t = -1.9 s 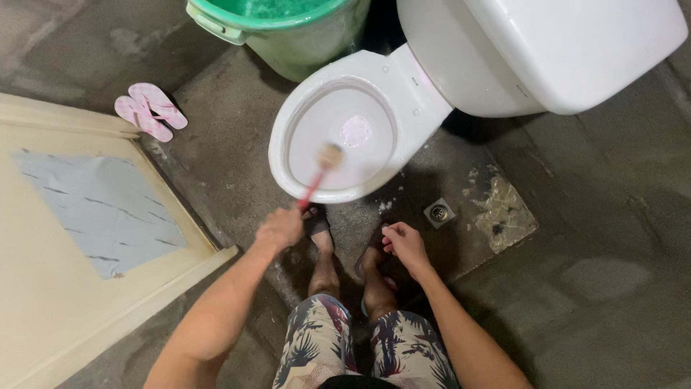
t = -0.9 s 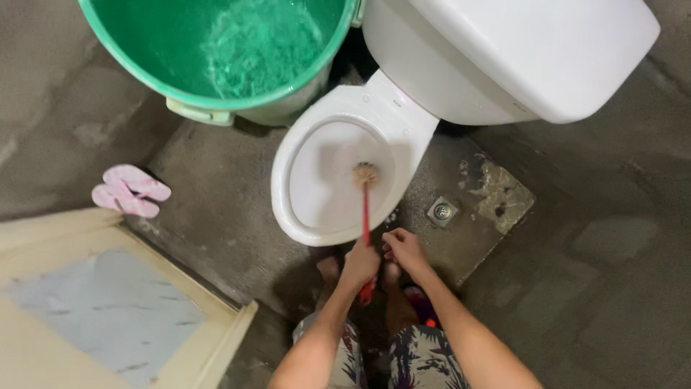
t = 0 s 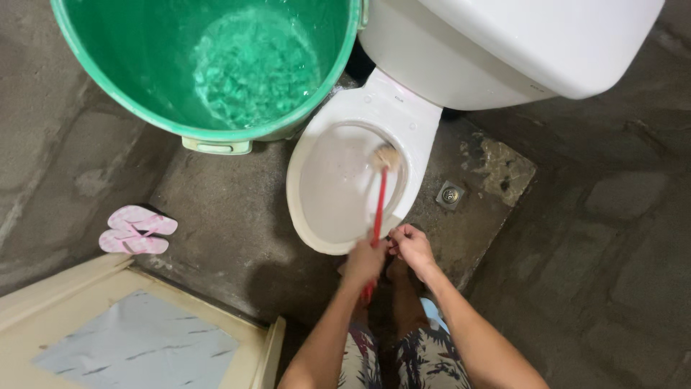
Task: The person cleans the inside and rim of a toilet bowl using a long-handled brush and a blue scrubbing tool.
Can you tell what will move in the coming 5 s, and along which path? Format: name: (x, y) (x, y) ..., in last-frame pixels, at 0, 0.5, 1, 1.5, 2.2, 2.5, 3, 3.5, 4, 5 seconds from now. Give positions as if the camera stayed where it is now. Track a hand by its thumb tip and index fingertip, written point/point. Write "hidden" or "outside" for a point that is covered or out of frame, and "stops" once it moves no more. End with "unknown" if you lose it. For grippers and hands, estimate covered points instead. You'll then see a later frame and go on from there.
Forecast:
red-handled toilet brush: (379, 216) (371, 218) (384, 207) (359, 183) (379, 190) (393, 225) (377, 188) (393, 219) (339, 177) (384, 181)
left hand: (378, 239)/(375, 238) (365, 243)/(360, 225) (390, 227)/(392, 223) (369, 199)/(370, 200) (390, 206)/(395, 208) (397, 252)/(397, 253) (383, 208)/(385, 209) (399, 244)/(400, 255) (338, 174)/(334, 176) (378, 214)/(382, 211)
right hand: (393, 230)/(392, 239) (401, 236)/(398, 243) (401, 231)/(398, 234) (425, 227)/(423, 231) (460, 225)/(454, 227) (465, 228)/(459, 232) (457, 228)/(453, 231) (449, 228)/(445, 230) (436, 225)/(433, 228) (435, 231)/(429, 237)

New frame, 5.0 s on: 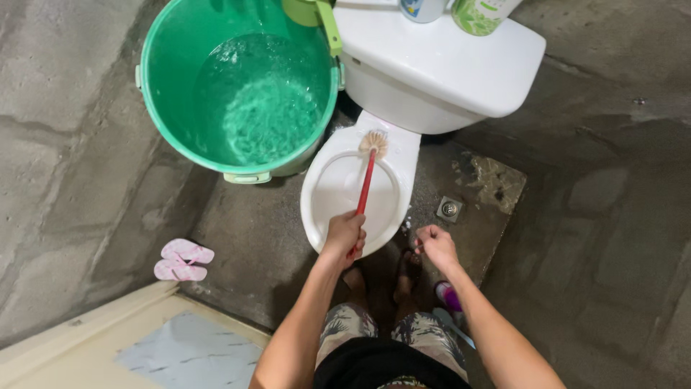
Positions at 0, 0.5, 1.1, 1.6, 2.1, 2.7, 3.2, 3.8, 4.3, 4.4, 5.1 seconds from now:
red-handled toilet brush: (364, 192) (371, 213) (338, 250) (344, 242) (364, 225) (351, 224) (357, 226) (409, 231) (393, 231) (403, 226) (361, 232)
left hand: (362, 218)/(366, 216) (371, 233)/(372, 240) (347, 268)/(353, 277) (366, 264)/(355, 256) (379, 232)/(366, 234) (369, 238)/(367, 226) (373, 236)/(372, 229) (424, 242)/(415, 231) (411, 227)/(400, 225) (418, 223)/(407, 224) (379, 234)/(389, 241)
right hand: (420, 231)/(417, 237) (417, 242)/(416, 248) (416, 240)/(414, 244) (423, 239)/(422, 242) (399, 239)/(391, 250) (395, 245)/(400, 250) (402, 230)/(410, 235) (483, 196)/(478, 206) (453, 196)/(450, 209) (459, 190)/(457, 206) (407, 229)/(410, 237)

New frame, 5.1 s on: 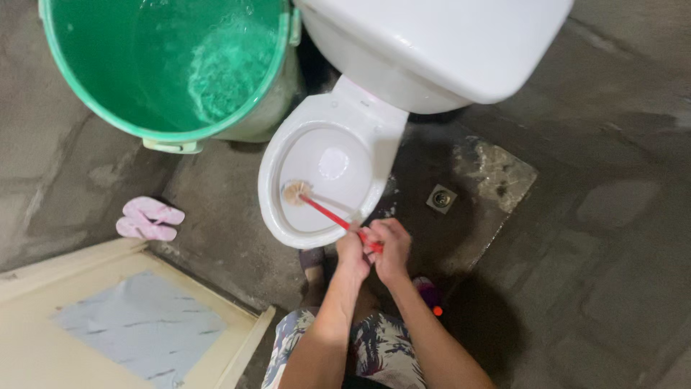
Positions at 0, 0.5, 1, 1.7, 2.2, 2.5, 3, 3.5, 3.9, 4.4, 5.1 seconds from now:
red-handled toilet brush: (333, 217) (362, 206) (309, 182) (293, 191) (306, 189) (315, 190) (310, 188) (275, 175) (274, 210) (264, 205) (279, 193)
left hand: (356, 220)/(366, 229) (370, 225)/(368, 237) (303, 220)/(303, 214) (278, 229)/(279, 220) (298, 216)/(294, 201) (304, 213)/(302, 207) (300, 214)/(299, 209) (251, 195)/(253, 186) (239, 229)/(247, 224) (223, 225)/(235, 219) (237, 218)/(247, 213)
right hand: (380, 220)/(382, 230) (406, 236)/(401, 240) (372, 231)/(364, 237) (355, 244)/(346, 248) (360, 252)/(351, 254) (362, 258)/(354, 261) (348, 254)/(341, 256) (297, 236)/(290, 235) (283, 233)/(278, 231) (281, 236)/(281, 234) (283, 242)/(284, 241)

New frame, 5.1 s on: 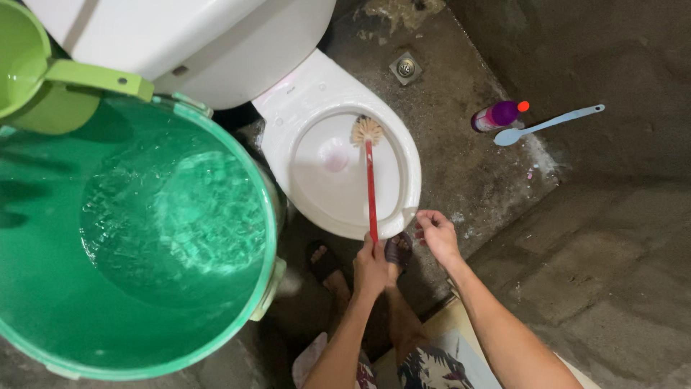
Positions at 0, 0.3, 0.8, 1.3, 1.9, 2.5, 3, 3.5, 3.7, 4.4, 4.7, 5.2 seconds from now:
red-handled toilet brush: (371, 196) (388, 212) (387, 204) (375, 181) (363, 188) (378, 173) (374, 166) (391, 170) (371, 169) (398, 174) (370, 171) (358, 177)
left hand: (381, 247)/(378, 237) (389, 264)/(386, 254) (396, 260)/(390, 247) (392, 219)/(393, 214) (379, 211)/(385, 218) (406, 194)/(414, 193) (385, 186)/(387, 182) (405, 192)/(404, 194) (389, 189)/(386, 186) (410, 212)/(398, 203) (402, 197)/(398, 193) (380, 214)/(361, 207)
right hand: (421, 215)/(418, 215) (423, 217)/(419, 216) (423, 218)/(419, 219) (424, 219)/(420, 221) (446, 210)/(441, 214) (474, 197)/(469, 199) (478, 194)/(474, 196) (479, 194)/(473, 197) (478, 193)/(473, 197) (472, 192)/(467, 195) (472, 190)/(467, 193) (439, 199)/(435, 202)

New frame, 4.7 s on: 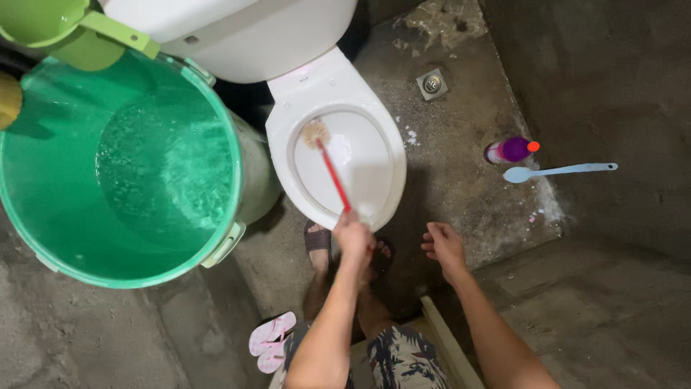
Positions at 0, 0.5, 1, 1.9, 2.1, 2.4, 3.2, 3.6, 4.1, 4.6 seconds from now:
red-handled toilet brush: (336, 182) (328, 184) (330, 231) (327, 227) (319, 246) (318, 226) (381, 180) (424, 186) (356, 179) (350, 188)
left hand: (358, 214)/(357, 209) (336, 223)/(324, 212) (311, 275)/(310, 258) (306, 268)/(308, 249) (296, 287)/(299, 263) (301, 267)/(302, 243) (384, 199)/(376, 192) (442, 197)/(427, 182) (366, 194)/(363, 186) (375, 212)/(370, 201)
right hand: (431, 226)/(428, 228) (396, 226)/(394, 228) (379, 237)/(376, 239) (355, 235)/(357, 235) (354, 236)/(356, 235) (355, 235)/(355, 236) (406, 212)/(412, 203) (513, 169)/(490, 187) (412, 204)/(401, 203) (396, 222)/(398, 219)

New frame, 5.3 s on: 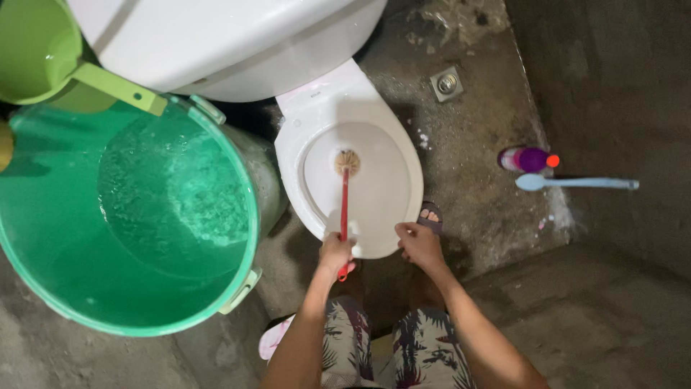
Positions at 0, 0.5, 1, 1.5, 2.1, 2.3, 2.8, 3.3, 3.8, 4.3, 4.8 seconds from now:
red-handled toilet brush: (344, 212) (373, 178) (366, 177) (382, 173) (370, 166) (386, 171) (362, 160) (382, 173) (391, 169) (381, 168) (381, 177)
left hand: (353, 240)/(348, 239) (394, 202)/(381, 198) (379, 204)/(368, 199) (389, 193)/(398, 196) (382, 184)/(381, 185) (388, 187)/(397, 190) (374, 187)/(375, 184) (399, 189)/(394, 187) (407, 180)/(402, 178) (389, 169)/(390, 175) (383, 183)/(390, 188)
right hand: (396, 227)/(396, 227) (439, 190)/(437, 193) (456, 183)/(453, 189) (453, 182)/(450, 188) (450, 177)/(447, 183) (452, 174)/(449, 179) (457, 171)/(454, 176) (454, 173)/(451, 178) (430, 192)/(427, 203) (405, 188)/(404, 191) (392, 198)/(394, 218)

